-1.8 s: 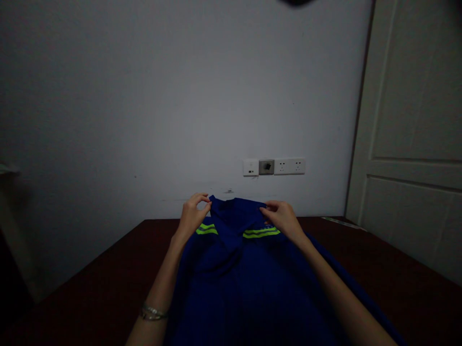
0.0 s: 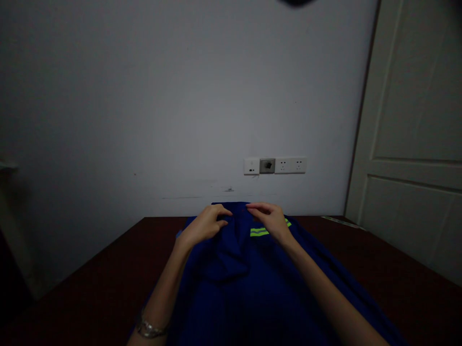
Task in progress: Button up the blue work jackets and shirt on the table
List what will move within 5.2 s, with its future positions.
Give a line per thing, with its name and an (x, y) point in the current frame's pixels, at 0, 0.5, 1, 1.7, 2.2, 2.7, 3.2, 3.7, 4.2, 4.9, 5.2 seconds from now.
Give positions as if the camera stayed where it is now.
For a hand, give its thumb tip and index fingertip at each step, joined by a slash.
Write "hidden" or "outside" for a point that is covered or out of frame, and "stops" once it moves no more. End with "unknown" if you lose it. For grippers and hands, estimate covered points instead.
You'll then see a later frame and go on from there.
left hand: (227, 223)/(236, 217) (237, 213)/(240, 212) (238, 209)/(242, 209) (229, 205)/(232, 198) (227, 219)/(230, 220) (220, 209)/(221, 212) (228, 215)/(229, 216) (234, 217)/(235, 218) (234, 225)/(239, 222) (232, 220)/(238, 218) (234, 222)/(240, 223)
right hand: (249, 209)/(246, 207) (248, 211)/(244, 208) (244, 214)/(242, 210) (239, 219)/(236, 218) (237, 223)/(233, 220) (235, 223)/(234, 222) (239, 228)/(232, 226) (240, 227)/(234, 225) (241, 223)/(239, 217) (245, 222)/(240, 220) (244, 214)/(243, 217)

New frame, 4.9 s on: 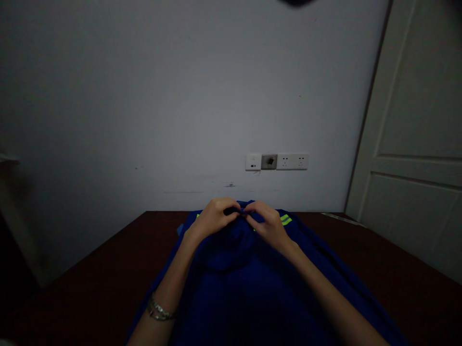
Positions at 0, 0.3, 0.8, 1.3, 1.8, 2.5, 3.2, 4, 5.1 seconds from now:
left hand: (235, 214)/(241, 212) (237, 216)/(243, 217) (245, 221)/(248, 223) (247, 216)/(245, 215) (246, 219)/(246, 219) (249, 225)/(248, 227) (247, 228)/(244, 228) (244, 227)/(240, 230) (245, 229)/(243, 233)
right hand: (248, 216)/(243, 214) (247, 208)/(246, 212) (250, 216)/(248, 212) (249, 215)/(247, 203) (258, 207)/(253, 198) (253, 221)/(241, 210) (247, 220)/(247, 207) (254, 219)/(251, 214) (246, 224)/(247, 226)

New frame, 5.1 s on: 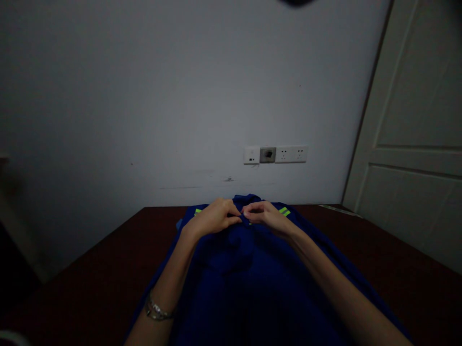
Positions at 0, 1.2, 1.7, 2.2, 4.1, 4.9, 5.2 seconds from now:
blue work jacket with neon yellow stripes: (250, 261) (241, 271) (241, 275) (241, 275) (247, 275) (249, 305) (244, 294)
left hand: (243, 222)/(242, 226) (108, 187)/(110, 186) unknown
right hand: (244, 217)/(245, 219) (260, 200)/(258, 203) (255, 208)/(254, 210) (308, 214)/(302, 214) outside (332, 171)/(322, 158) (292, 189)/(287, 176)

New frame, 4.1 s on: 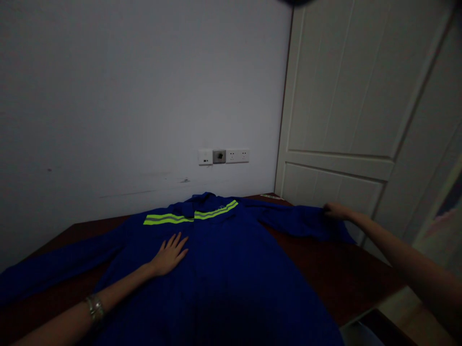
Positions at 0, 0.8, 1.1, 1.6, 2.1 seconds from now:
blue work jacket with neon yellow stripes: (202, 264) (196, 278) (194, 274) (199, 261) (198, 253)
left hand: (188, 250)/(188, 237) (227, 254)/(221, 207) (230, 228)/(225, 205) (205, 200)/(206, 202) (197, 196)/(200, 198)
right hand: (328, 209)/(327, 214) (251, 168)/(247, 159) (228, 182)/(227, 173) (210, 200)/(204, 197) (203, 210)/(193, 201)

